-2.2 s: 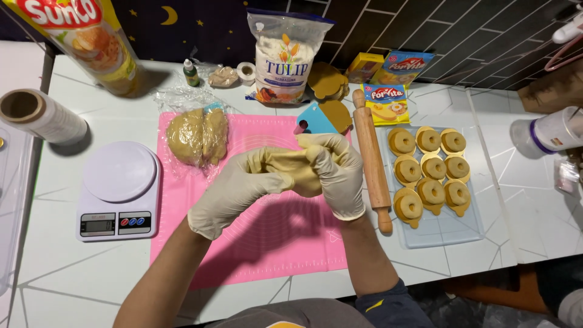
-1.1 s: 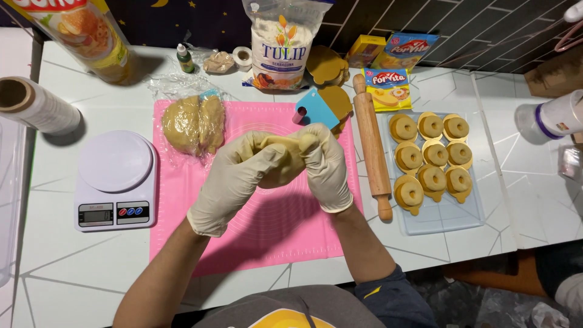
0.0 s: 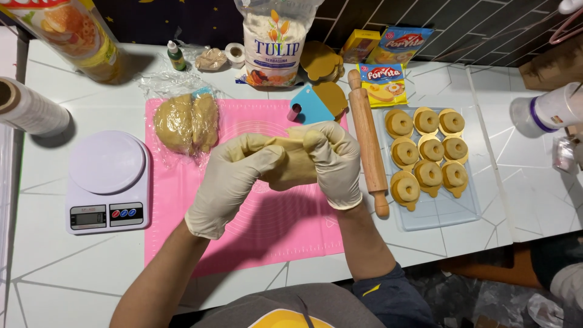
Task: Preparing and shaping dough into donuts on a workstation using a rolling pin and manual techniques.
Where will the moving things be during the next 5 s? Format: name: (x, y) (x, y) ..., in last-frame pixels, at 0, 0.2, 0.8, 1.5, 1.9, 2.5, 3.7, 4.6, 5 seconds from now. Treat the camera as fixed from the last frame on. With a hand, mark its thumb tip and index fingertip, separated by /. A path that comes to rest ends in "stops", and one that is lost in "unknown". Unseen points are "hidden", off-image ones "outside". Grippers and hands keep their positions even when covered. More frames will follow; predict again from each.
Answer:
small piece of pale yellow dough: (291, 162) (292, 161) (306, 159) (290, 159) (297, 165) (296, 183) (252, 155) (262, 159) (286, 156)
left hand: (282, 153)/(279, 143) (281, 151)/(279, 141) (291, 179)/(290, 141) (293, 172)/(287, 164) (289, 179)/(286, 167) (284, 237)/(294, 178) (268, 165)/(266, 153) (270, 168)/(258, 146) (291, 210)/(261, 113)
right hand: (299, 126)/(300, 139) (299, 128)/(300, 138) (302, 135)/(304, 142) (298, 134)/(299, 136) (297, 139)/(299, 143) (284, 186)/(286, 186) (278, 152)/(283, 124) (284, 158)/(285, 144) (299, 159)/(293, 144)

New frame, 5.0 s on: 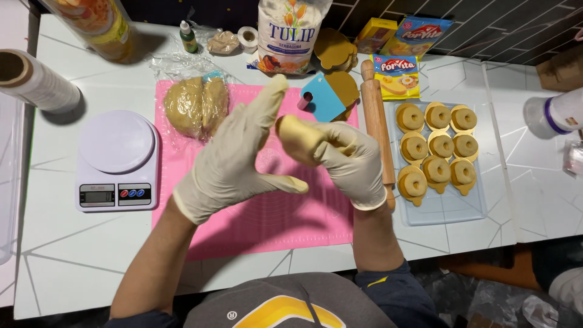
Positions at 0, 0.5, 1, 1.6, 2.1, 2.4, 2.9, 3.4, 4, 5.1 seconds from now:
small piece of pale yellow dough: (301, 138) (293, 143) (277, 157) (288, 161) (287, 169) (276, 172) (242, 123) (274, 135) (296, 145) (296, 143)
left hand: (302, 193)/(279, 92) (286, 178)/(272, 149) (294, 153)/(279, 92) (303, 136)/(292, 123) (307, 206)/(305, 105) (311, 184)/(306, 159) (280, 127)/(265, 85) (287, 142)/(261, 127) (294, 171)/(272, 89) (320, 170)/(295, 98)
right hand: (314, 142)/(308, 126) (300, 149)/(301, 130) (302, 160)/(279, 144) (297, 161)/(294, 155) (306, 139)/(296, 152) (304, 143)/(273, 159) (291, 165)/(283, 150) (283, 161)/(305, 102) (286, 150)/(293, 115) (294, 152)/(292, 137)

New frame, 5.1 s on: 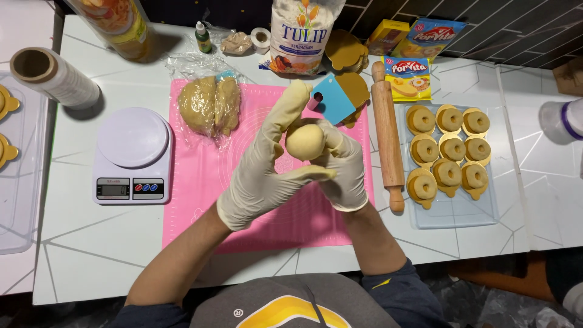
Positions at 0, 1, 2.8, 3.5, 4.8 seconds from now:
small piece of pale yellow dough: (304, 141) (304, 148) (288, 187) (301, 183) (283, 187)
left hand: (328, 167)/(304, 97) (310, 161)/(308, 107) (268, 188)/(282, 115) (273, 195)/(303, 121) (226, 157)/(260, 91)
right hand: (302, 150)/(300, 136) (309, 130)/(311, 140) (302, 207)/(295, 122) (301, 225)/(298, 129) (329, 207)/(301, 128)

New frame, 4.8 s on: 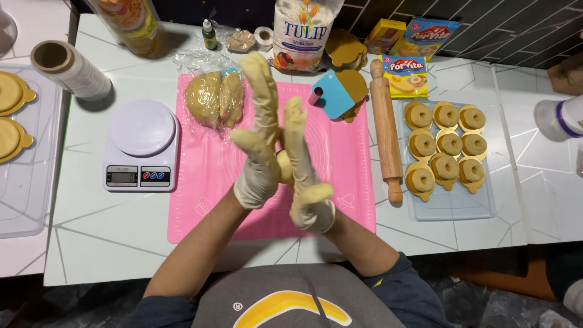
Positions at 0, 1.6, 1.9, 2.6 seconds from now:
small piece of pale yellow dough: (284, 167) (294, 164) (280, 163) (271, 167)
left hand: (231, 140)/(263, 81) (279, 139)/(272, 89) (246, 150)/(262, 85) (252, 143)/(268, 79)
right hand: (327, 181)/(301, 110) (323, 170)/(308, 118) (310, 179)/(287, 114) (294, 173)/(282, 102)

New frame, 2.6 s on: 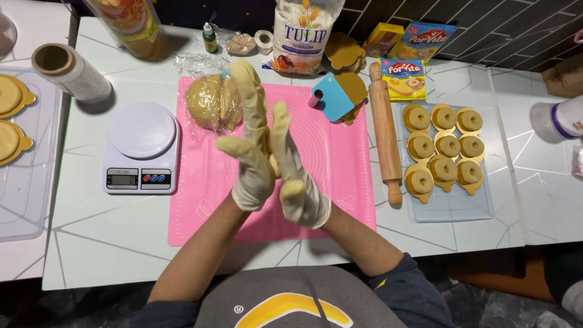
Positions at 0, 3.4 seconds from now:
small piece of pale yellow dough: (274, 166) (305, 154)
left hand: (255, 142)/(270, 79) (281, 156)/(290, 104)
right hand: (297, 172)/(284, 102) (326, 139)/(308, 91)

